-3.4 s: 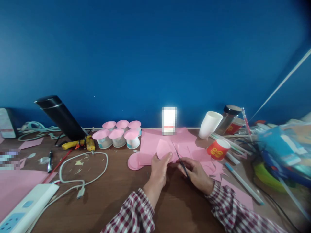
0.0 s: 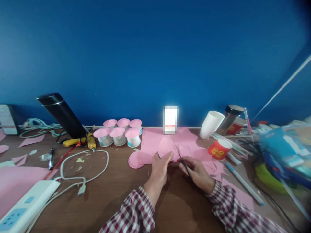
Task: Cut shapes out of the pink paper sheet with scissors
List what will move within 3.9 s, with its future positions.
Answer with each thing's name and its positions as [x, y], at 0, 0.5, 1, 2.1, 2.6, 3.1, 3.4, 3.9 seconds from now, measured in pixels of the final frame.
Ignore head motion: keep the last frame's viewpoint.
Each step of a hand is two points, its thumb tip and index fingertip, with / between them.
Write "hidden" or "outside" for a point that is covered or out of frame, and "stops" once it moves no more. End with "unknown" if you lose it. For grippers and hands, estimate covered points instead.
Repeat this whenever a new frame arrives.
black-handled scissors: [182, 160] [183, 160] [182, 160] [190, 153] [186, 159] [182, 155] [182, 158] [179, 160]
small pink paper piece: [167, 147] [167, 147] [166, 147] [165, 148] [159, 154] [160, 148] [162, 150] [163, 153]
left hand: [174, 151]/[168, 152] [174, 151]/[169, 151] [174, 151]/[169, 151] [169, 151]/[166, 153] [161, 158]/[159, 160] [164, 153]/[160, 154] [165, 153]/[162, 154] [167, 153]/[163, 155]
right hand: [178, 165]/[176, 163] [177, 165]/[177, 164] [177, 166]/[177, 164] [186, 154]/[190, 158] [182, 160]/[186, 160] [180, 161]/[180, 153] [178, 165]/[178, 153] [175, 169]/[173, 162]

